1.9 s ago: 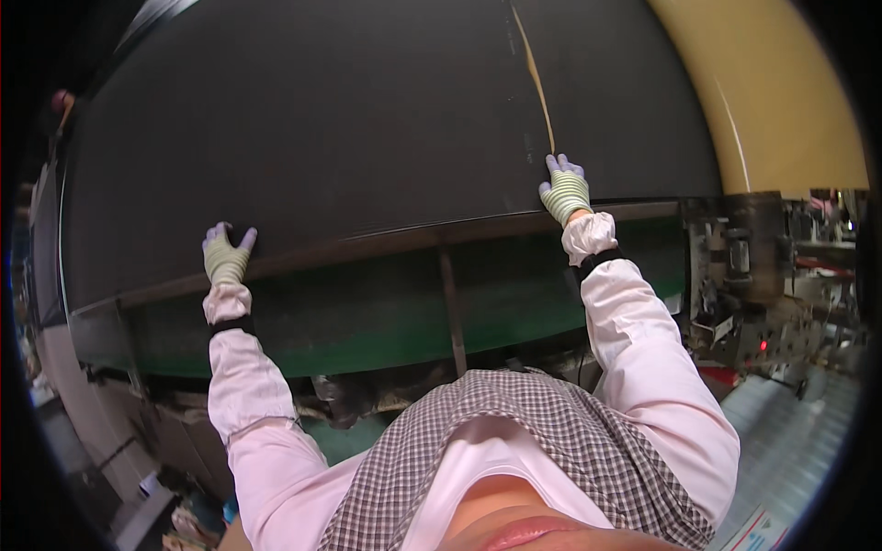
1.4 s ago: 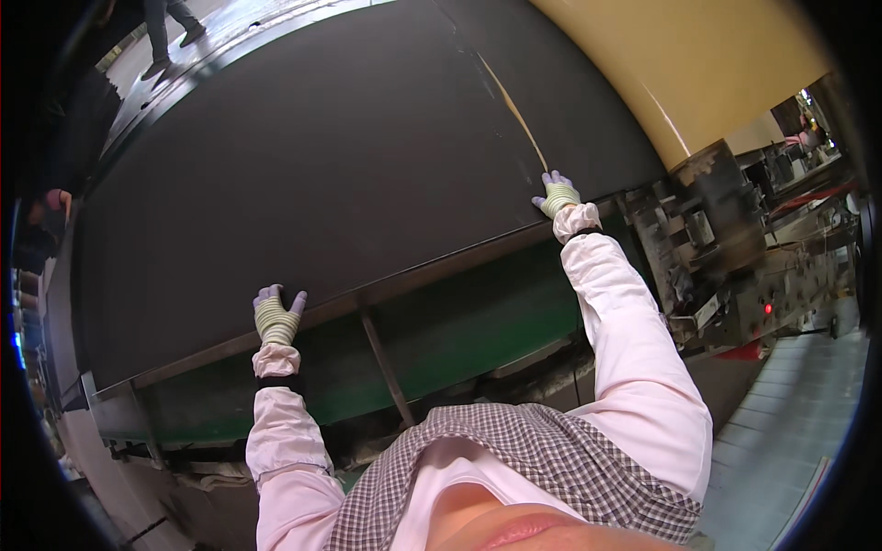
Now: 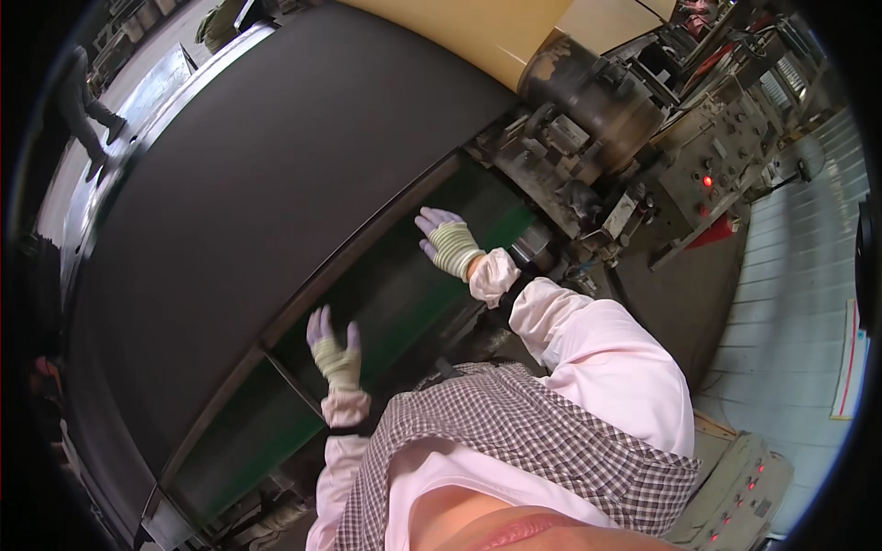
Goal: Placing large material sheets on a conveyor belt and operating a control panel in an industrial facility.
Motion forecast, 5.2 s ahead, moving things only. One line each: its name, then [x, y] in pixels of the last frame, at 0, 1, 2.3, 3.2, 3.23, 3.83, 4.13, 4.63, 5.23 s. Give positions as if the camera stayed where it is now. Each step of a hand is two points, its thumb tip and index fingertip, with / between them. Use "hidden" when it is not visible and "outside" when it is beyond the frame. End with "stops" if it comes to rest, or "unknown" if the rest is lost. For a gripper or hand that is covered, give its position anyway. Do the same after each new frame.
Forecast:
large black sheet: [262, 207] [200, 332] [295, 138] [395, 58] [389, 72] hidden hidden hidden hidden
large black sheet: hidden [152, 500] [171, 367] [173, 322] [173, 333] [163, 318] [182, 302] [177, 296] [114, 358]
left hand: [352, 327]/[326, 309] [191, 435]/[173, 439] [194, 416]/[183, 419] [242, 346]/[229, 344] [243, 350]/[230, 350] [267, 305]/[254, 301] [188, 396]/[176, 401] [235, 353]/[225, 360] [160, 407]/[136, 412]
right hand: [423, 245]/[419, 219] [237, 404]/[214, 399] [369, 251]/[338, 230] [469, 146]/[454, 131] [465, 148]/[448, 133] [403, 188]/[378, 167] [405, 199]/[383, 178] [316, 240]/[294, 224] [282, 289]/[253, 276]

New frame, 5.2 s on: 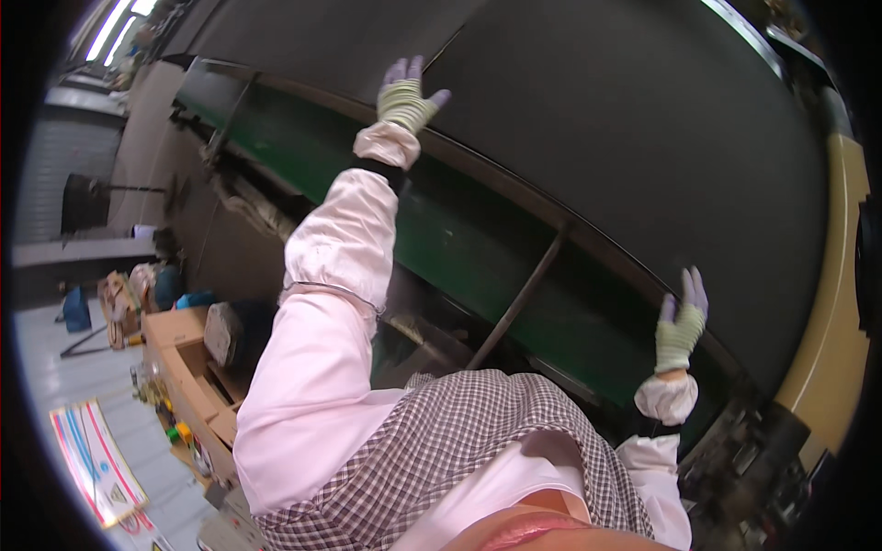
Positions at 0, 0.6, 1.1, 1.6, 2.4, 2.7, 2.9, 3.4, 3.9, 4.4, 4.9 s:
large black sheet: [661, 152] [655, 133] [723, 176] [775, 237] hidden hidden hidden hidden hidden hidden hidden
large black sheet: [338, 34] [326, 47] [429, 45] [494, 70] [733, 177] [702, 177] [624, 133] [444, 89] [422, 71] [381, 34] [537, 25]
large black sheet: hidden hidden hidden hidden [194, 46] [194, 46] [194, 46] [194, 46] [230, 58] [295, 58] [373, 42]
left hand: [447, 98]/[419, 60] [499, 139]/[492, 107] [397, 92]/[380, 80] [410, 96]/[395, 84] [467, 145]/[455, 133] [538, 185]/[519, 160] [593, 223]/[570, 203] [548, 226]/[544, 188] [346, 96]/[319, 69] [428, 126]/[407, 84] [325, 78]/[309, 63]
right hand: [673, 296]/[685, 269] [540, 168]/[558, 142] [644, 251]/[657, 221] [709, 310]/[720, 285] [745, 354]/[757, 344] [739, 332]/[754, 318] [718, 338]/[733, 320] [669, 313]/[684, 290] [581, 249]/[587, 214] [428, 119]/[432, 93] [543, 191]/[552, 152]

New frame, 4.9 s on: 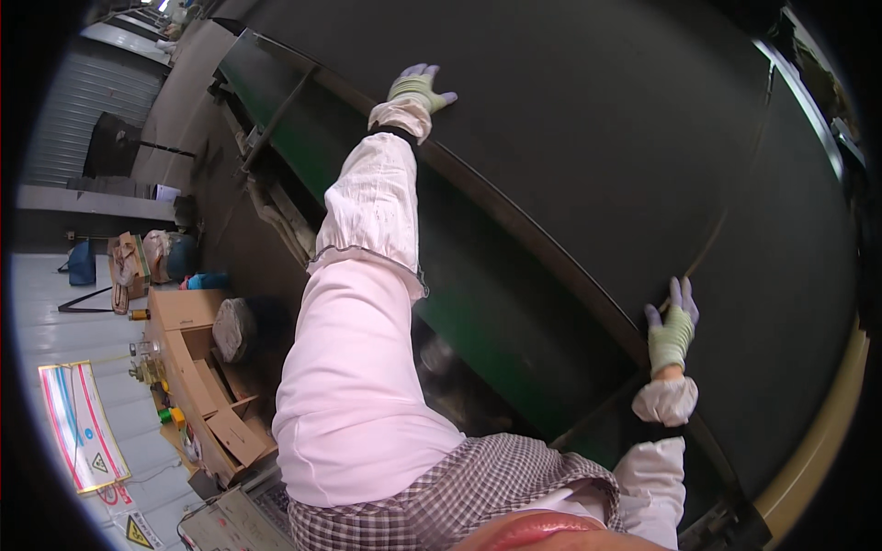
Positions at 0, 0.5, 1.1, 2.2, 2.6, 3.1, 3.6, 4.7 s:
large black sheet: [779, 275] [801, 324] [793, 402] hidden hidden hidden hidden hidden
large black sheet: [565, 110] [612, 152] [700, 206] [785, 293] [699, 243] [699, 243] [699, 243] [815, 328]
large black sheet: hidden hidden hidden hidden [152, 65] [152, 65] [330, 62] [545, 115]
left hand: [455, 98]/[437, 71] [513, 175]/[494, 160] [592, 258]/[578, 232] [663, 426]/[700, 401] [541, 400]/[550, 363] [420, 148]/[390, 103] [497, 162]/[485, 105] [467, 155]/[451, 135]
right hand: [651, 313]/[674, 282] [706, 391]/[726, 360] [730, 419]/[744, 394] [646, 480]/[671, 473] [649, 484]/[672, 471] [613, 420]/[627, 393] [536, 269]/[534, 229] [694, 407]/[718, 380]

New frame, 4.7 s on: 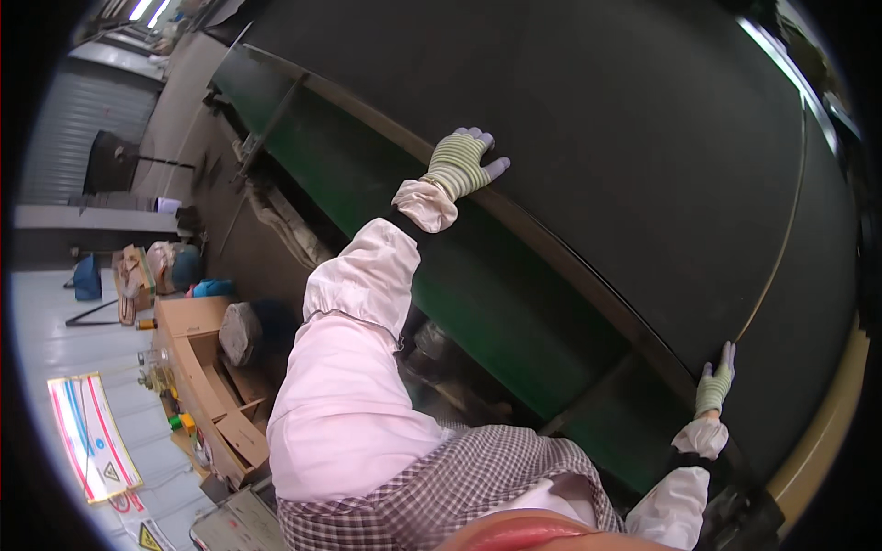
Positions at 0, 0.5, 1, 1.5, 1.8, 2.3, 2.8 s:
large black sheet: [806, 289] [794, 376] [812, 417] hidden hidden hidden hidden
large black sheet: [579, 131] [677, 186] [722, 212] [704, 198] [705, 224] stops
large black sheet: hidden hidden hidden [279, 22] [279, 22] [279, 22] [319, 90]
left hand: [503, 161]/[486, 143] [574, 257]/[568, 229] [666, 337]/[661, 305] [709, 411]/[712, 375] [649, 431]/[672, 405] [497, 310]/[485, 279] [502, 135]/[488, 93]
right hand: [708, 366]/[726, 341] [724, 385]/[739, 375] [710, 437]/[734, 431] [665, 486]/[685, 480] [664, 465]/[684, 457] [644, 421]/[663, 407] [616, 391]/[633, 367]

